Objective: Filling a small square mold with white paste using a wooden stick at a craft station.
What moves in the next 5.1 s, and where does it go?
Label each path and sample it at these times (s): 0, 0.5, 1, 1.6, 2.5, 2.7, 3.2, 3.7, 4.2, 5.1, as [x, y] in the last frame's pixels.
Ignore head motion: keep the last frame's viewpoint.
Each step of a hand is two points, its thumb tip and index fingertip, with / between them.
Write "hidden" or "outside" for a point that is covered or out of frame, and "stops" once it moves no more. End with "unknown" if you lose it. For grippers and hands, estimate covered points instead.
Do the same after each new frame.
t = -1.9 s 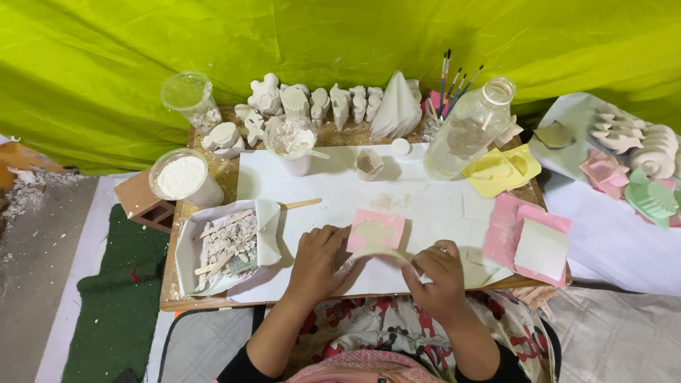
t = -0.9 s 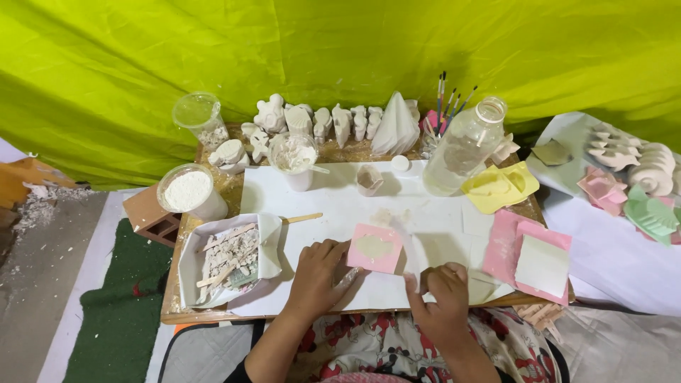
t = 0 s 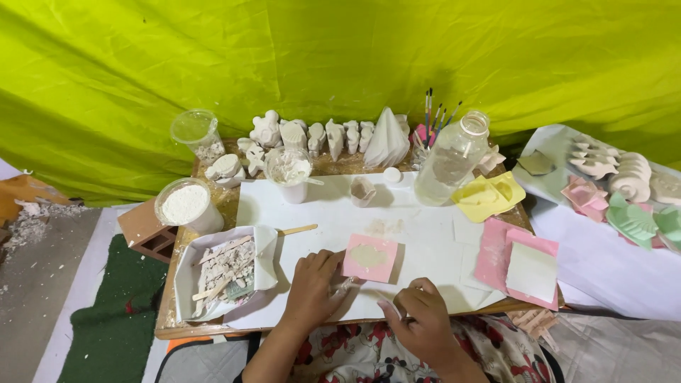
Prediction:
curved white paper card: [372, 293] [393, 268] [391, 274] [419, 252] [405, 259] [396, 263] [387, 278] [392, 280] [386, 282] [411, 258]
right hand: [380, 303]/[403, 318] [400, 295]/[422, 309] [401, 293]/[421, 307] [424, 279]/[440, 294] [406, 286]/[420, 303] [404, 284]/[417, 300] [397, 290]/[411, 302] [400, 291]/[413, 301] [397, 293]/[412, 303] [416, 275]/[431, 295]

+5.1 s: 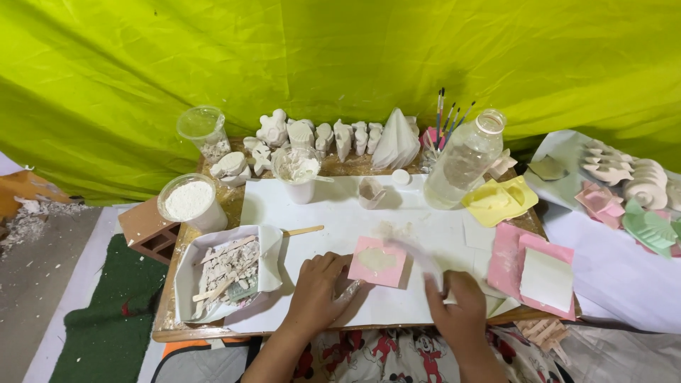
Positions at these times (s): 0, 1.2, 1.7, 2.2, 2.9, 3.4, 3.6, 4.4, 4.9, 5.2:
curved white paper card: [422, 260] [404, 276] [400, 273] [401, 280] [397, 275] [414, 259] [400, 280] [407, 269] [401, 277] [400, 285]
right hand: [427, 278]/[443, 300] [415, 297]/[419, 304] [410, 294]/[412, 298] [409, 298]/[413, 306] [404, 298]/[408, 303] [416, 285]/[432, 311] [403, 295]/[422, 319] [413, 294]/[434, 315] [406, 298]/[428, 317] [408, 302]/[426, 317]

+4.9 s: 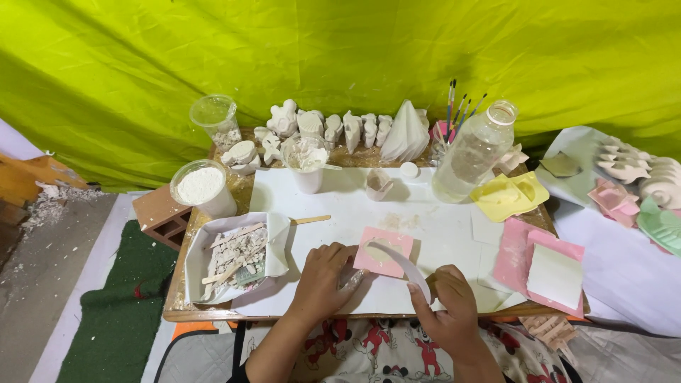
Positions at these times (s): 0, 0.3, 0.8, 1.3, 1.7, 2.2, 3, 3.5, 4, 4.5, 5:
curved white paper card: [406, 265] [405, 273] [405, 270] [415, 255] [423, 258] [415, 265] [413, 263] [409, 272] [410, 269] [408, 273] [418, 260]
right hand: [411, 285]/[432, 305] [412, 290]/[430, 305] [412, 291]/[433, 310] [418, 284]/[438, 305] [424, 287]/[443, 311] [422, 288]/[440, 307] [420, 280]/[428, 288] [418, 285]/[436, 302] [417, 284]/[430, 299] [414, 294]/[438, 308] [421, 287]/[437, 305]

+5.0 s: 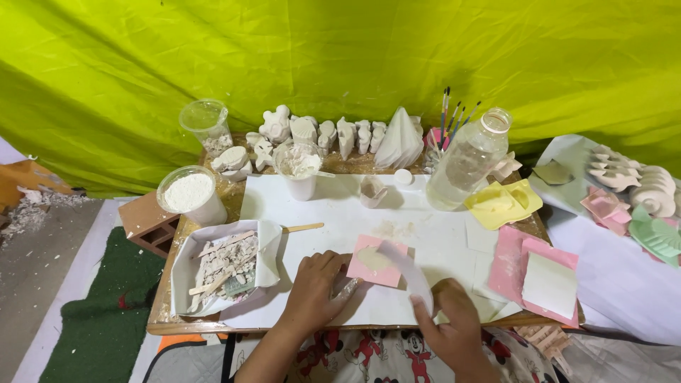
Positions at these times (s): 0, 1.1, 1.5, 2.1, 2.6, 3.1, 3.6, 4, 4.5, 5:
curved white paper card: [412, 270] [426, 265] [413, 274] [418, 268] [427, 259] [427, 259] [416, 275] [409, 270] [423, 259] [416, 261]
right hand: [415, 298]/[431, 317] [428, 292]/[450, 317] [421, 300]/[426, 294] [424, 291]/[446, 312] [431, 287]/[449, 311] [429, 286]/[450, 311] [419, 288]/[436, 311] [415, 296]/[439, 314] [422, 285]/[438, 309] [419, 287]/[439, 309]

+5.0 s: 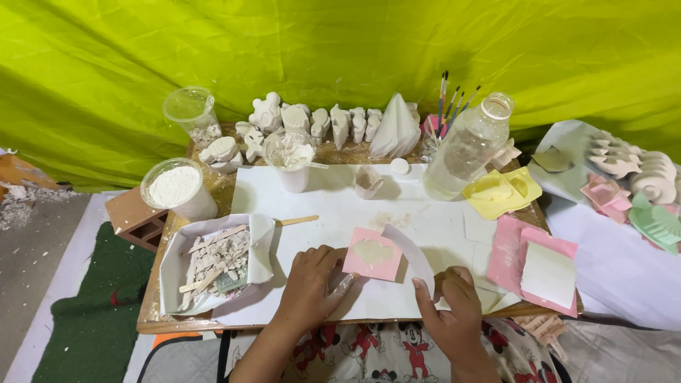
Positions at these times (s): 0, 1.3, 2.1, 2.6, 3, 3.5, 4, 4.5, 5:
curved white paper card: [414, 255] [404, 279] [410, 270] [405, 272] [404, 266] [385, 284] [393, 270] [410, 256] [415, 252]
right hand: [416, 282]/[437, 305] [414, 299]/[430, 310] [419, 295]/[431, 303] [416, 292]/[413, 285] [413, 283]/[430, 304] [396, 294]/[410, 310] [398, 296]/[418, 314] [406, 285]/[421, 309] [414, 278]/[427, 306]

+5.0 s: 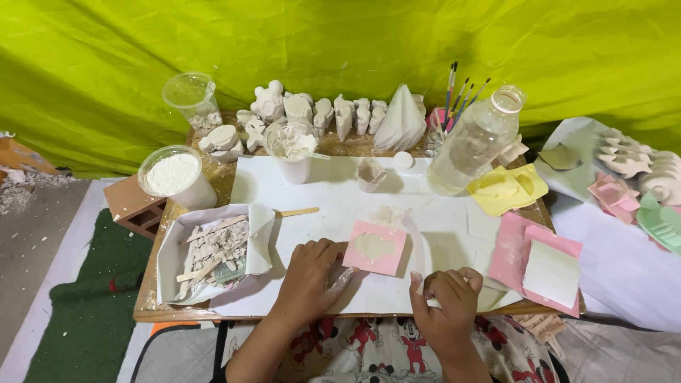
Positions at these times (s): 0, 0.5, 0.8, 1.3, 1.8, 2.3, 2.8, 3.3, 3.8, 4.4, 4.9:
curved white paper card: [417, 248] [389, 280] [396, 259] [401, 275] [391, 283] [391, 269] [407, 259] [421, 255] [401, 274] [410, 263] [388, 290]
right hand: [416, 274]/[428, 303] [398, 293]/[413, 314] [405, 284]/[423, 311] [412, 292]/[429, 316] [411, 299]/[425, 319] [398, 299]/[420, 322] [407, 292]/[424, 315] [420, 284]/[436, 310] [411, 289]/[430, 314] [414, 287]/[432, 309] [403, 297]/[424, 317]

